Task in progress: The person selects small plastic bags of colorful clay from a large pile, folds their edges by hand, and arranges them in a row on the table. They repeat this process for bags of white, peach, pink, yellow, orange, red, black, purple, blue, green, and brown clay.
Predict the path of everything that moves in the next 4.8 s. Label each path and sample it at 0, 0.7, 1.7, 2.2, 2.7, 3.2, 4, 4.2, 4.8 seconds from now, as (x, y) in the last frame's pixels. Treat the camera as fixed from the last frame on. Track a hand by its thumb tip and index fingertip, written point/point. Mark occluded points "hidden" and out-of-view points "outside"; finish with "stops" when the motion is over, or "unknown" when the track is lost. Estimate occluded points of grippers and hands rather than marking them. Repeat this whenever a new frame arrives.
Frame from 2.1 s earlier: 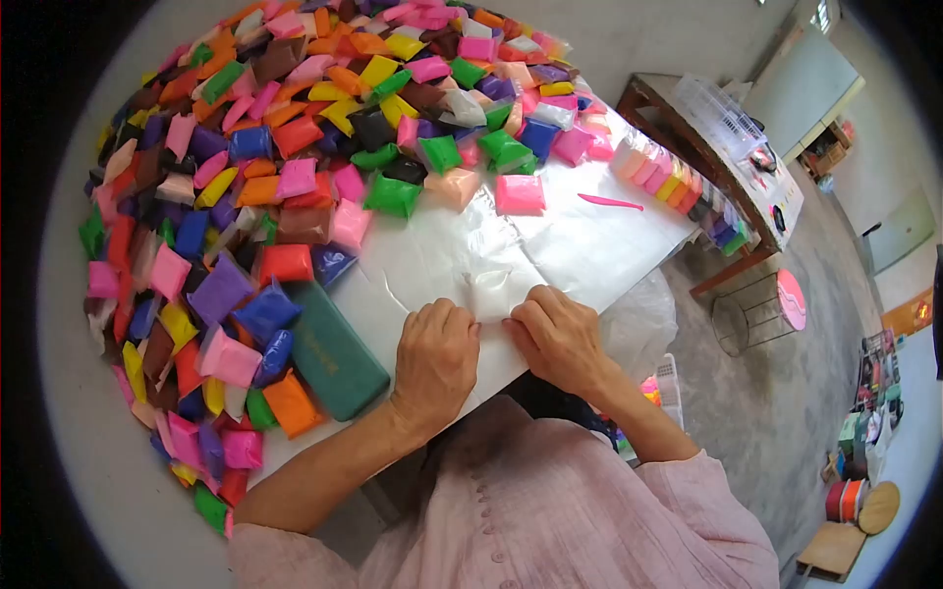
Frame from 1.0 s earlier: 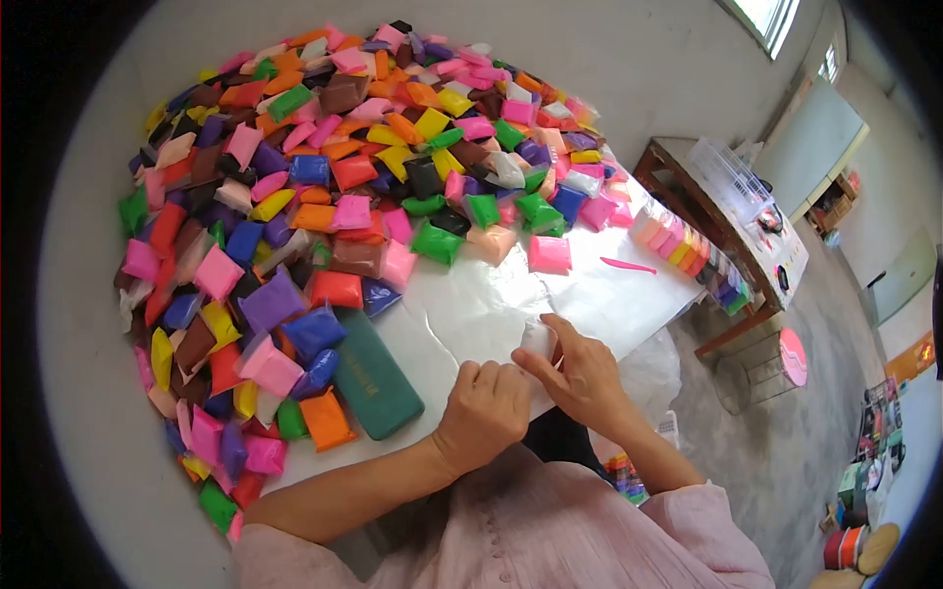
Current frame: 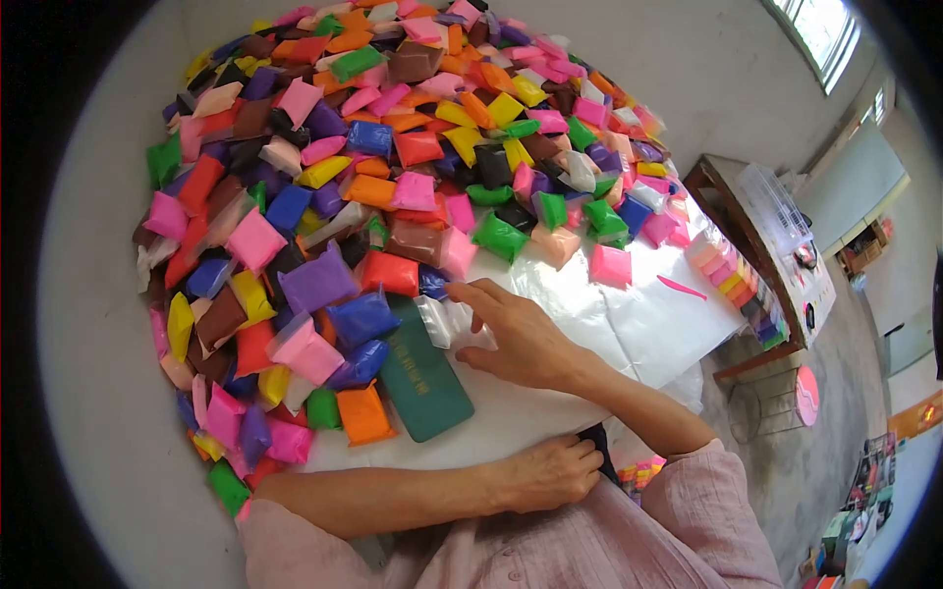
peach clay bag: (556, 244) (568, 317) (584, 351) (582, 351) (584, 351) (587, 351) (461, 308) stops
left hand: (572, 484)/(575, 474) (576, 411)/(578, 382) (566, 376)/(560, 364) (562, 378)/(555, 374) (560, 381)/(558, 380) (564, 394)/(565, 395) (578, 456)/(577, 451) stops
right hand: (463, 351)/(453, 298) (567, 346)/(586, 316) (589, 383)/(602, 376) (592, 379)/(607, 387) (571, 402)/(568, 350) (571, 356)/(601, 338) (473, 339)/(457, 287) (466, 343)/(455, 289) (478, 278)/(463, 239)

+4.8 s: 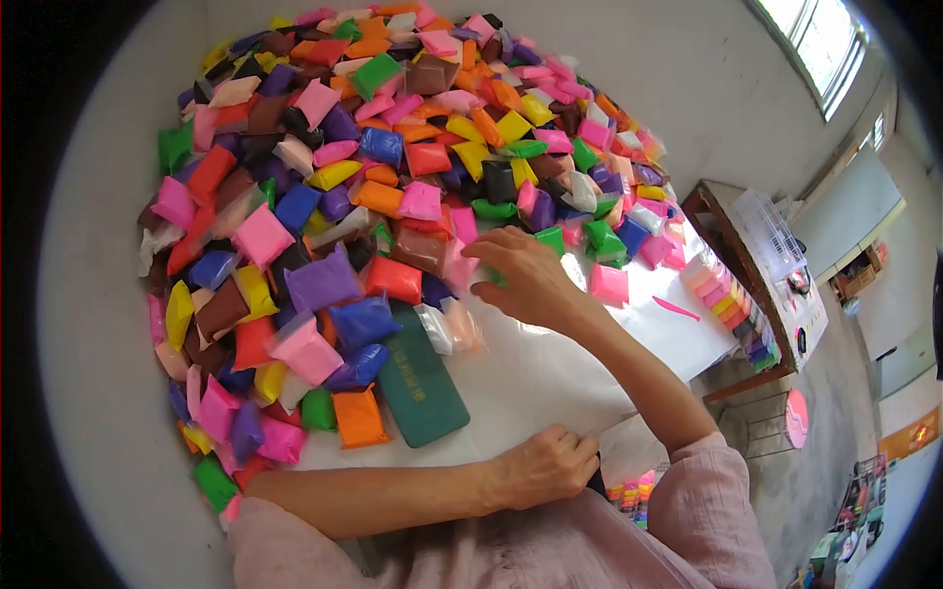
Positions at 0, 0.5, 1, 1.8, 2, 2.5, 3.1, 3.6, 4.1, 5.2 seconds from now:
light pink clay bag: (460, 267) (556, 286) (578, 366) (577, 365) (576, 365) (589, 362) (478, 302) (483, 316) stops
hot pink clay bag: (464, 224) (464, 224) (464, 224) (464, 224) (464, 224) (464, 224) (464, 224) (464, 224) (464, 224) (581, 344)
left hand: (572, 470)/(568, 464) (581, 456)/(584, 448) (565, 404)/(562, 375) (558, 388)/(556, 383) (557, 391)/(556, 386) (553, 382)/(551, 374) (572, 437)/(580, 426) (575, 441)/(581, 431) (575, 451)/(584, 435) (571, 393)/(551, 376)
right hand: (480, 290)/(467, 251) (556, 294)/(552, 284) (579, 364)/(577, 345) (590, 398)/(599, 395) (590, 393)/(601, 394) (599, 380)/(574, 334) (485, 328)/(477, 287) (484, 346)/(477, 293) (522, 290)/(511, 252) (601, 364)/(604, 353)

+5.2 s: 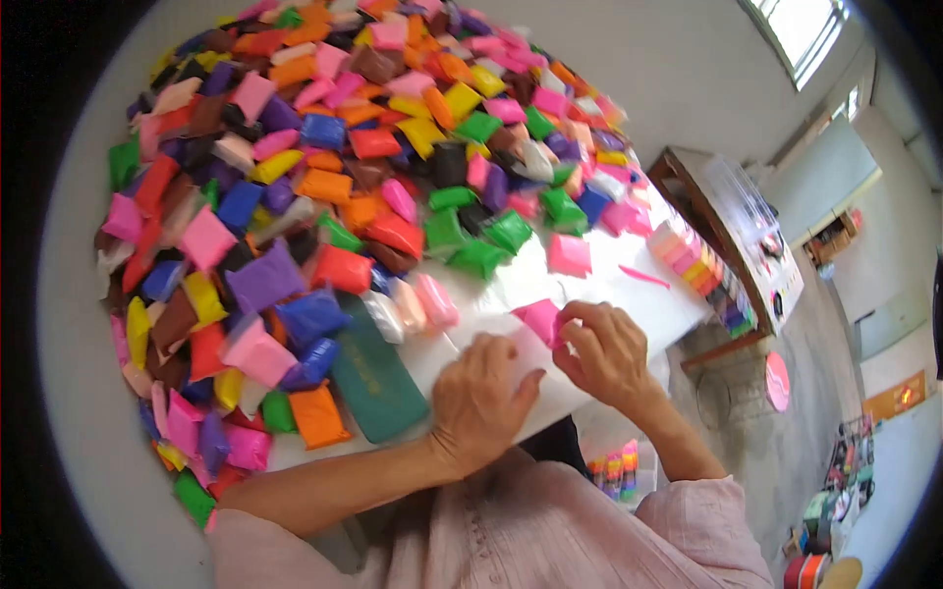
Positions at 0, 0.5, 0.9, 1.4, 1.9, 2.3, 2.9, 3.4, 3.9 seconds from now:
hot pink clay bag: (541, 321) (553, 349) (550, 347) (547, 356) (552, 352) (471, 282) (453, 287) stops
left hand: (534, 373)/(511, 357) (532, 379)/(528, 363) (535, 378)/(530, 370) (531, 382)/(525, 384) (528, 408)/(529, 403) (555, 428)/(551, 413) (543, 433)/(545, 413) stops
right hand: (564, 341)/(565, 329) (562, 381)/(578, 355) (560, 378)/(572, 369) (564, 389)/(575, 387) (548, 376)/(561, 335) (490, 312)/(471, 265) (478, 302)/(450, 260) (529, 277)/(508, 236) (533, 202)/(528, 193)

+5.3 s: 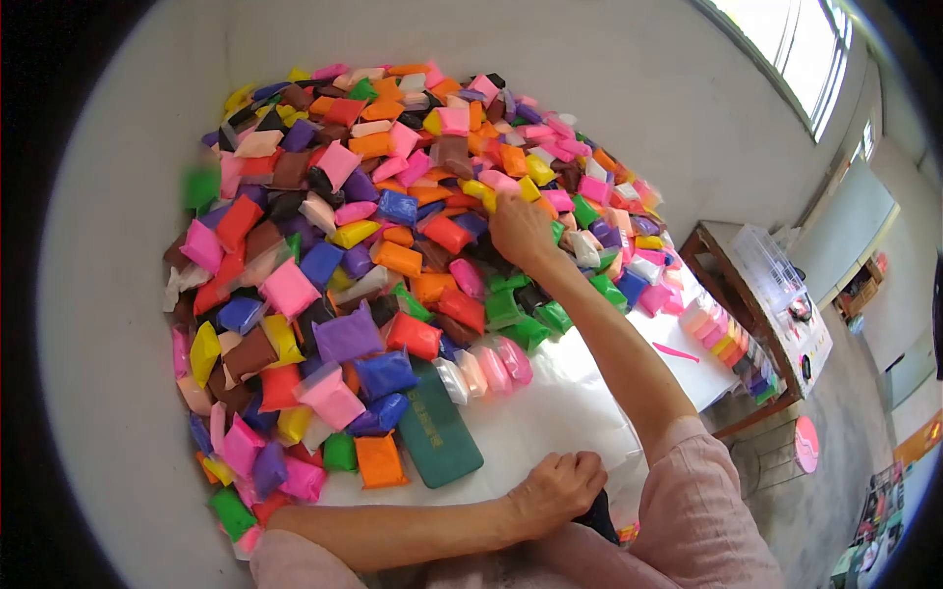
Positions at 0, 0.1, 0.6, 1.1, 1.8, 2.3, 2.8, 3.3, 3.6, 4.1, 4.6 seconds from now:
yellow clay bag: (491, 199) (510, 195) (579, 412) (591, 420) (585, 415) (602, 423) (557, 354) (531, 349) (529, 348) (526, 347) (530, 355)
left hand: (582, 491)/(592, 469) (586, 488)/(592, 461) (576, 453)/(564, 438) (563, 442)/(564, 435) (564, 444)/(564, 440) (575, 446)/(580, 443) (570, 451)/(575, 420) (578, 463)/(580, 451) (578, 462)/(579, 454) (580, 462)/(579, 457) (581, 460)/(584, 450)
right hand: (492, 217)/(503, 208) (510, 216)/(519, 212) (582, 411)/(598, 409) (599, 447)/(614, 442) (594, 445)/(607, 447) (618, 431)/(609, 425) (563, 375)/(550, 343) (538, 379)/(522, 338) (540, 379)/(525, 338) (533, 380)/(522, 336) (527, 385)/(520, 337)

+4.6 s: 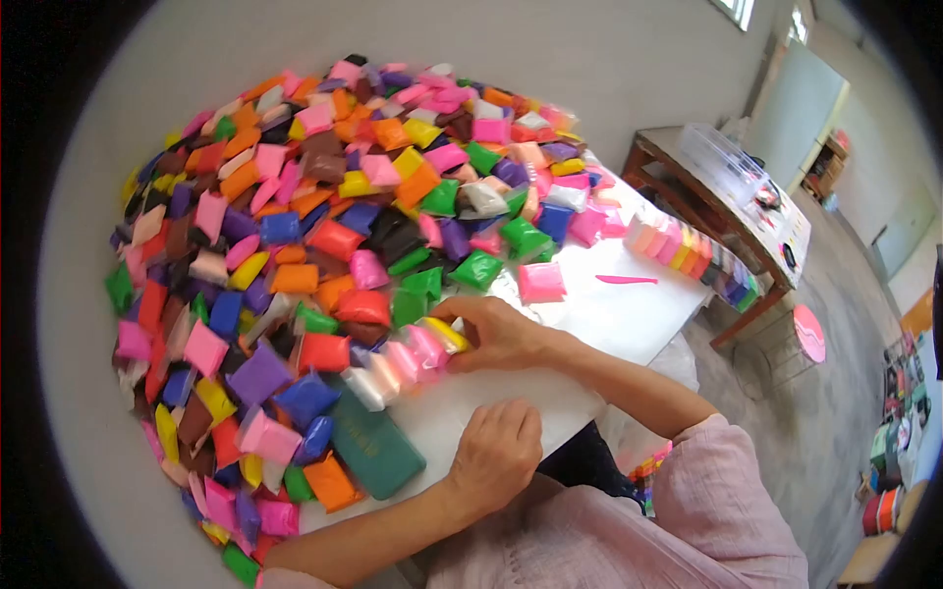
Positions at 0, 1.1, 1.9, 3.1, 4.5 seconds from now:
orange clay bag: (417, 184) (417, 184) (417, 184) (526, 390) (541, 395)
left hand: (533, 434)/(531, 423) (530, 435)/(536, 419) (528, 439)/(528, 428) (508, 415)/(502, 410) (521, 429)/(518, 431)
right hand: (451, 367)/(430, 318) (496, 380)/(475, 322) (437, 165)/(448, 161) (520, 361)/(517, 356) (564, 377)/(569, 358)

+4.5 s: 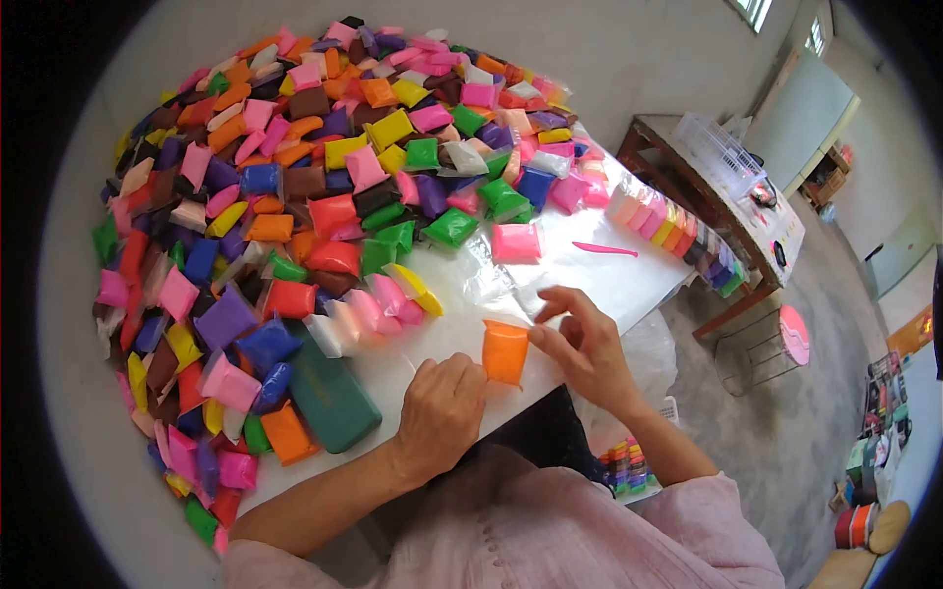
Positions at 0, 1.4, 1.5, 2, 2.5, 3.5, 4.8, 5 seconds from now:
orange clay bag: (504, 353) (433, 271) stops
red clay bag: (333, 215) (333, 215) (333, 215) (333, 215) (323, 213) (492, 336) (493, 340) (504, 345)
left hand: (480, 388)/(477, 389) (485, 386)/(488, 367) (485, 386)/(486, 369) (487, 391)/(489, 377) (487, 393)/(487, 379) (484, 373)/(475, 359) (472, 370)/(470, 367) (479, 379)/(478, 378)
right hand: (528, 336)/(535, 318) (443, 300)/(423, 268) (444, 306)/(422, 269) (496, 262)/(485, 223) (361, 221)/(344, 201) (506, 329)/(500, 297) (514, 375)/(524, 370) (526, 374)/(538, 369)

